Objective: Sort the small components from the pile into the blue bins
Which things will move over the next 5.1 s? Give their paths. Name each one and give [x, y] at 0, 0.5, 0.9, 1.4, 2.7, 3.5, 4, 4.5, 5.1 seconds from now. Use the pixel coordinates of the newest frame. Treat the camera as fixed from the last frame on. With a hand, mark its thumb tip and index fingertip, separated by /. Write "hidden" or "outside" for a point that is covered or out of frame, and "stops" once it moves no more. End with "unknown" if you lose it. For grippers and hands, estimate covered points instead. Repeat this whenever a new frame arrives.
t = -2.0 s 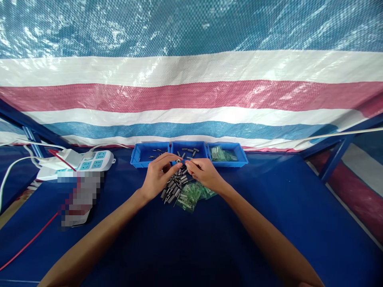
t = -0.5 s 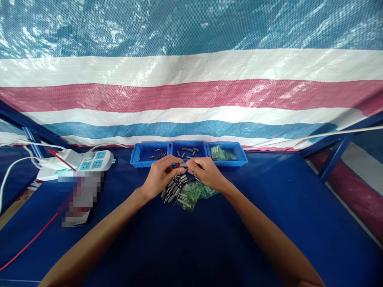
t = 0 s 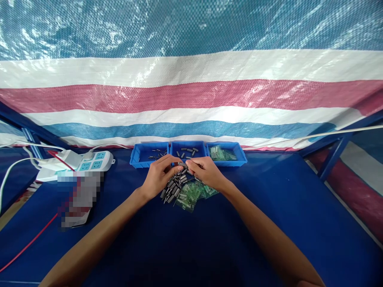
left hand: [182, 168]/[183, 164] [176, 161]/[180, 157] [179, 166]/[178, 164] [180, 169]/[180, 167] [176, 160]/[178, 160] [177, 160]/[177, 160] [183, 169]/[184, 163] [172, 153]/[172, 159] [180, 159]/[180, 171]
right hand: [186, 162]/[193, 176] [185, 163]/[189, 174] [184, 165]/[186, 174] [178, 173]/[186, 179] [184, 166]/[189, 176] [180, 171]/[182, 174] [186, 160]/[191, 174] [184, 164]/[182, 160] [184, 165]/[182, 162]

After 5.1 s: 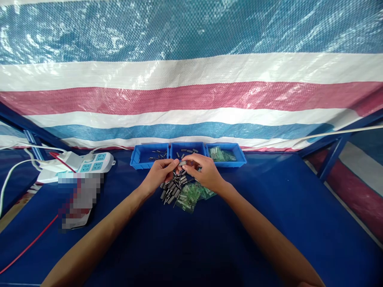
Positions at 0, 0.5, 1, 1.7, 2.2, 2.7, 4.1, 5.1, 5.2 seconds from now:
small dark metal cylinder: [184, 163] [194, 156] [191, 161] [191, 160] [197, 159] [196, 161] [188, 159] [187, 164] [187, 166]
left hand: [180, 160]/[180, 172] [177, 158]/[179, 167] [175, 157]/[177, 165] [174, 156]/[177, 165] [174, 156]/[176, 165] [174, 156]/[177, 165] [175, 157]/[177, 165] [180, 164]/[179, 159] [183, 168]/[181, 160]
right hand: [184, 166]/[182, 162] [194, 151]/[191, 153] [198, 151]/[188, 152] [190, 157]/[185, 153] [194, 148]/[196, 163] [193, 153]/[191, 155] [191, 153]/[187, 161] [189, 156]/[188, 166] [188, 157]/[189, 169]

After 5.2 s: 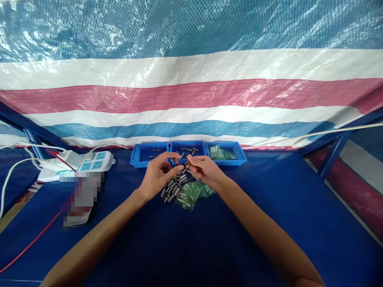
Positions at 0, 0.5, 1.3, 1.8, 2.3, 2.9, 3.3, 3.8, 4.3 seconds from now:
small dark metal cylinder: [187, 164] [183, 162] [181, 162] [181, 161] [177, 156] [179, 166] [182, 164] [179, 168] [192, 149]
left hand: [183, 167]/[181, 159] [180, 164]/[181, 166] [181, 162]/[179, 165] [179, 163]/[178, 162] [176, 159]/[175, 158] [177, 160]/[175, 158] [183, 168]/[183, 161] [177, 161]/[168, 174] [175, 157]/[177, 170]
right hand: [188, 155]/[189, 167] [185, 158]/[187, 173] [184, 162]/[187, 170] [185, 159]/[190, 173] [185, 167]/[179, 172] [180, 169]/[176, 166] [186, 158]/[190, 172] [179, 172]/[184, 177] [193, 151]/[199, 162]

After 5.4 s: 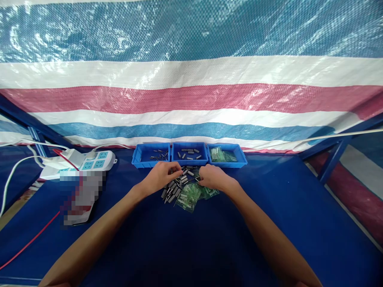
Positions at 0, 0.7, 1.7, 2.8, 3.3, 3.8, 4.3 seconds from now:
small dark metal cylinder: hidden [189, 169] [182, 168] [181, 173] [185, 172] [181, 168] [181, 168]
left hand: [183, 172]/[180, 176] [183, 170]/[185, 166] [182, 164]/[172, 175] [182, 170]/[182, 175] [186, 176]/[184, 182] [180, 165]/[179, 169] [180, 167]/[181, 172]
right hand: [201, 182]/[204, 181] [191, 173]/[198, 179] [185, 170]/[190, 181] [181, 178]/[193, 189] [187, 163]/[196, 178] [182, 169]/[189, 181] [187, 166]/[184, 180]

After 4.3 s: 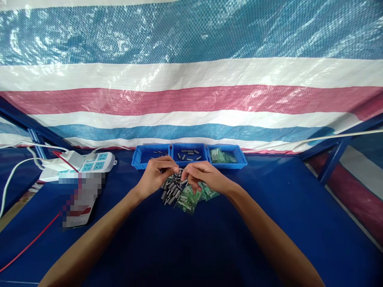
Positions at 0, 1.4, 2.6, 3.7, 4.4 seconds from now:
left hand: [180, 168]/[181, 173] [181, 167]/[179, 166] [183, 168]/[181, 168] [180, 163]/[170, 177] [182, 167]/[181, 171]
right hand: [187, 167]/[184, 181] [190, 162]/[186, 166] [190, 158]/[186, 165] [183, 169]/[185, 174] [186, 164]/[189, 175]

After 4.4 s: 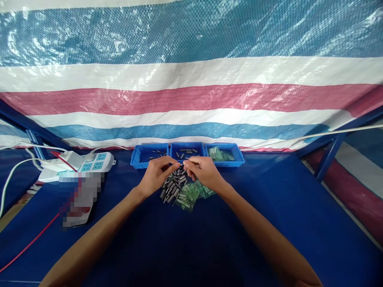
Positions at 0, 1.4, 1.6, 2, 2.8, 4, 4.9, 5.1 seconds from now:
small dark metal cylinder: [182, 163] [196, 158] [192, 160] [188, 160] [183, 161] [186, 163] [180, 165] [181, 164]
left hand: [180, 165]/[179, 169] [178, 159]/[176, 171] [177, 159]/[176, 171] [176, 158]/[175, 170] [179, 164]/[181, 164] [170, 158]/[175, 155] [178, 164]/[179, 164] [178, 164]/[177, 168]
right hand: [184, 163]/[187, 173] [188, 158]/[189, 159] [187, 159]/[183, 156] [187, 160]/[184, 157] [187, 158]/[184, 159] [185, 160]/[188, 171] [182, 167]/[185, 176] [184, 163]/[186, 175]

